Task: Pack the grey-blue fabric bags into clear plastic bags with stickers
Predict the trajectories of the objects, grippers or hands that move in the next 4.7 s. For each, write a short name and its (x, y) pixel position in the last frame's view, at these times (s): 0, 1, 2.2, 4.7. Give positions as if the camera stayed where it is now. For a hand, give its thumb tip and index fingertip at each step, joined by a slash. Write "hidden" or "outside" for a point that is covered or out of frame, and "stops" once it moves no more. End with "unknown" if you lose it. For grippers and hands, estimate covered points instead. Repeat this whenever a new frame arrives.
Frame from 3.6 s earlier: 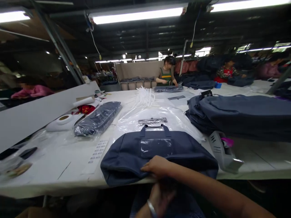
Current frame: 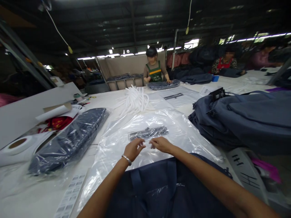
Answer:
clear plastic bag with black printed strip: (149, 136) (150, 133) (148, 138) (151, 146)
left hand: (145, 145)/(145, 142) (141, 133)/(140, 124) unknown
right hand: (152, 142)/(151, 147) (145, 146)/(144, 134) (177, 134)/(176, 133) (217, 162)/(211, 161)

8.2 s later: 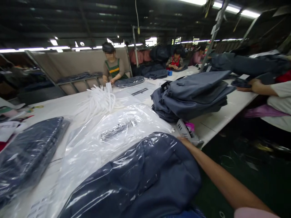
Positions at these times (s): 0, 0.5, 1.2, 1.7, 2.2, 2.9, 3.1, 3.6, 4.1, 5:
grey-blue fabric bag: (136, 185) (136, 185) (139, 200) (139, 198) (133, 203) (134, 199) (122, 182) (109, 160) (105, 155) (101, 157)
clear plastic bag with black printed strip: (124, 142) (124, 147) (125, 155) (127, 159) (126, 160) (130, 158) (125, 144) (136, 131) (134, 124) (134, 124)
right hand: (175, 137)/(175, 139) (188, 156)/(183, 152) (171, 170)/(163, 165) (192, 201)/(196, 217) (177, 203)/(164, 212) outside/(155, 208) (151, 214)/(138, 195) (147, 144)/(147, 142) (141, 136)/(140, 136) (147, 132)/(147, 131)

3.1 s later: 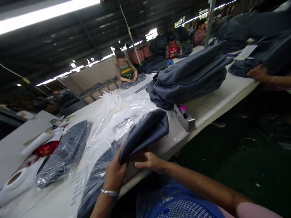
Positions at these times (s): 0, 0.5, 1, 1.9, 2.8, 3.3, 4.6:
grey-blue fabric bag: (125, 154) (114, 141) (111, 138) (109, 140) (114, 137) (109, 132) (114, 139)
clear plastic bag with black printed strip: (122, 127) (133, 119) (132, 114) (131, 114) (128, 117) (127, 113) (114, 118)
left hand: (125, 161)/(124, 145) (111, 138)/(110, 134) (108, 138)/(106, 135) (104, 139)/(103, 134) (107, 138)/(107, 131) (101, 130)/(99, 125) (108, 136)/(107, 127)
right hand: (136, 165)/(131, 157) (147, 129)/(146, 128) (142, 125)/(142, 125) (145, 120)/(146, 119) (144, 135)/(145, 135) (141, 134)/(140, 133) (130, 143)/(132, 142)

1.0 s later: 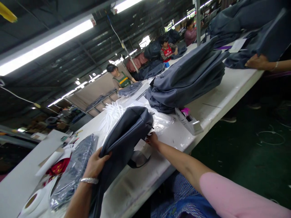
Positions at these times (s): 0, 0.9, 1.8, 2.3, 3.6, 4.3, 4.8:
grey-blue fabric bag: (116, 151) (114, 153) (118, 150) (113, 146) (117, 152) (124, 161) (123, 159)
clear plastic bag with black printed strip: (134, 124) (133, 124) (130, 127) (129, 123) (116, 131) (120, 143) (120, 141)
left hand: (111, 154)/(110, 150) (108, 155)/(107, 150) (112, 153)/(111, 145) (104, 146)/(103, 141) (112, 151)/(111, 141) (122, 165)/(122, 151) (122, 162)/(121, 149)
right hand: (146, 133)/(146, 133) (148, 127)/(149, 127) (149, 143)/(150, 143) (146, 142)/(145, 142) (135, 154)/(138, 153) (152, 159)/(146, 153) (144, 155)/(140, 153)

